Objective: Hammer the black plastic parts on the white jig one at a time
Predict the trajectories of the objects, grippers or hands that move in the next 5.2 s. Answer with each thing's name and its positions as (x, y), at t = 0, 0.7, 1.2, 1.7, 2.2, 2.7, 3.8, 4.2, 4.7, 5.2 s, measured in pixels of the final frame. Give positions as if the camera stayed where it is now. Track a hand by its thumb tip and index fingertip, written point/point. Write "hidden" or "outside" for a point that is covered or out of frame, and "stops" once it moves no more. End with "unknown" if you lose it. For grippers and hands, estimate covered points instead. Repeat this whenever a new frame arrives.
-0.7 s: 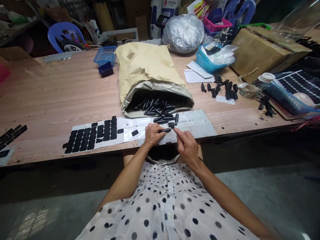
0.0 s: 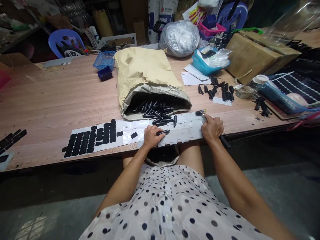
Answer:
small hammer: (203, 117) (203, 116) (203, 116) (202, 116) (201, 116) (191, 120) (183, 119) (206, 115) stops
black plastic part: (161, 125) (161, 125) (161, 125) (160, 124) (163, 131) (163, 132) (163, 131) (163, 132) hidden hidden
left hand: (164, 134)/(164, 132) (165, 155)/(168, 151) (164, 154)/(167, 152) (159, 126)/(160, 122) (161, 133)/(162, 131) (162, 134)/(163, 131) (162, 134)/(163, 131) (163, 134)/(163, 132) (167, 154)/(168, 150) (175, 125)/(172, 125)
right hand: (206, 121)/(203, 116) (204, 121)/(203, 116) (204, 121)/(202, 116) (203, 121)/(202, 116) (203, 120)/(201, 115) (192, 125)/(188, 119) (188, 126)/(182, 120) (208, 120)/(205, 116) (206, 120)/(205, 115) (204, 120)/(203, 115)

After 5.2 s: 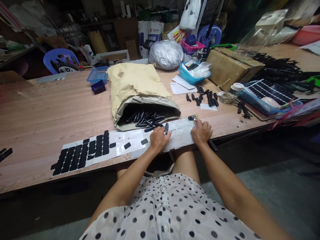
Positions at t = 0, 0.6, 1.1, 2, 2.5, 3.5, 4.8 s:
small hammer: (195, 121) (195, 121) (195, 120) (164, 138) (165, 139) (198, 120) (200, 121)
black plastic part: (166, 128) (160, 137) (157, 139) (157, 140) (156, 140) (157, 143) hidden
left hand: (169, 132)/(166, 133) (159, 140)/(158, 139) (156, 142)/(157, 139) (156, 142)/(159, 139) (156, 142)/(159, 140) (159, 145)/(159, 143) (203, 196)/(214, 192)
right hand: (196, 126)/(194, 121) (196, 126)/(194, 121) (197, 125)/(194, 120) (167, 144)/(161, 138) (169, 145)/(163, 139) (199, 126)/(197, 121) (199, 126)/(198, 121)

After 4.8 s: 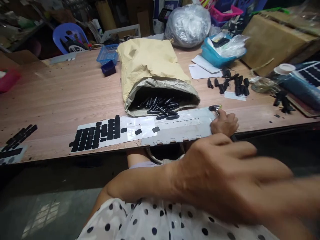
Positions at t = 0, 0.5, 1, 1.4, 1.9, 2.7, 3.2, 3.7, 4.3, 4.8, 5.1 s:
small hammer: (218, 112) (215, 113) (215, 112) (214, 112) (176, 128) (178, 123) (213, 111) stops
black plastic part: (153, 112) (153, 114) (157, 118) (166, 128) (165, 128) (165, 129) (164, 128) (163, 130) hidden hidden hidden
black plastic part: hidden hidden hidden hidden hidden hidden (160, 118) (160, 118) (160, 118) (159, 117) (154, 120)
left hand: (215, 190)/(227, 188) (150, 116)/(153, 114) (154, 121)/(155, 120) (166, 130)/(166, 127) (166, 131)/(166, 129) (164, 131)/(164, 130) (165, 130)/(164, 129) (164, 131)/(164, 129) (169, 154)/(173, 150) (159, 119)/(159, 115) (152, 122)/(152, 122)
right hand: (215, 118)/(215, 112) (215, 119)/(214, 112) (215, 118)/(215, 113) (215, 118)/(214, 112) (180, 134)/(174, 127) (183, 130)/(177, 123) (214, 118)/(211, 112) (212, 118)/(210, 112) stops

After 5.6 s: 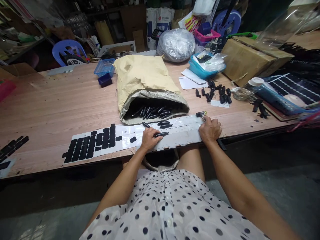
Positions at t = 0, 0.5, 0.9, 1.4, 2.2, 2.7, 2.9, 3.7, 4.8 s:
small hammer: (203, 118) (176, 133) (165, 135) (170, 132) (202, 120) (202, 119) (202, 119) (202, 118) (167, 133)
black plastic part: (146, 125) (146, 125) (146, 125) (146, 125) (146, 125) (146, 125) (146, 127) (161, 135) (160, 135)
left hand: (161, 136)/(161, 134) (160, 137)/(161, 135) (160, 137)/(162, 135) (160, 137)/(162, 134) (162, 141)/(162, 139) (158, 147)/(160, 142) (144, 129)/(146, 125) (160, 138)/(160, 135) (161, 137)/(162, 135)
right hand: (204, 124)/(202, 118) (178, 138)/(174, 132) (169, 141)/(163, 135) (175, 138)/(169, 133) (203, 125)/(201, 119) (203, 124)/(201, 119) (203, 124)/(200, 119) (203, 124)/(201, 119) (172, 140)/(166, 134)

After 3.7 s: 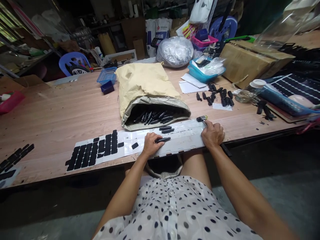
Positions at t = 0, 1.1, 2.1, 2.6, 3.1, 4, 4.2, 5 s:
small hammer: (205, 122) (169, 138) (206, 122) (206, 122) (206, 122) (206, 122) (200, 123) (170, 137)
black plastic part: (163, 140) (162, 140) (172, 160) hidden hidden hidden hidden hidden
black plastic part: (167, 131) (167, 131) (167, 131) (167, 131) (167, 131) (164, 139) stops
left hand: (162, 143)/(162, 140) (163, 142)/(164, 140) (170, 162)/(171, 158) (188, 204)/(209, 201) (209, 135)/(224, 131) (162, 141)/(163, 139) stops
right hand: (206, 128)/(203, 123) (174, 145)/(168, 139) (207, 127)/(206, 122) (207, 127)/(206, 122) unknown

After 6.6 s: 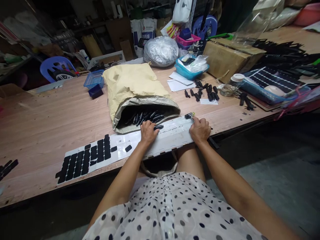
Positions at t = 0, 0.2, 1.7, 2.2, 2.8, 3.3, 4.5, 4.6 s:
small hammer: (192, 119) (191, 119) (164, 139) (195, 117) (195, 117) (194, 118) (170, 136) (167, 138)
black plastic part: (158, 127) (158, 129) (156, 139) (156, 139) hidden hidden hidden hidden
black plastic part: hidden hidden hidden hidden hidden (132, 119) (158, 138) (157, 139)
left hand: (158, 129)/(157, 127) (158, 132)/(157, 131) (157, 140)/(158, 137) (158, 141)/(157, 139) (169, 167)/(168, 161) (134, 118)/(132, 117) (157, 141)/(158, 138) (158, 141)/(159, 138)
right hand: (193, 123)/(191, 118) (193, 123)/(191, 118) (169, 143)/(163, 138) (198, 121)/(194, 117) (196, 122)/(194, 117) (194, 123)/(193, 117) (173, 140)/(168, 135) (170, 142)/(165, 137)

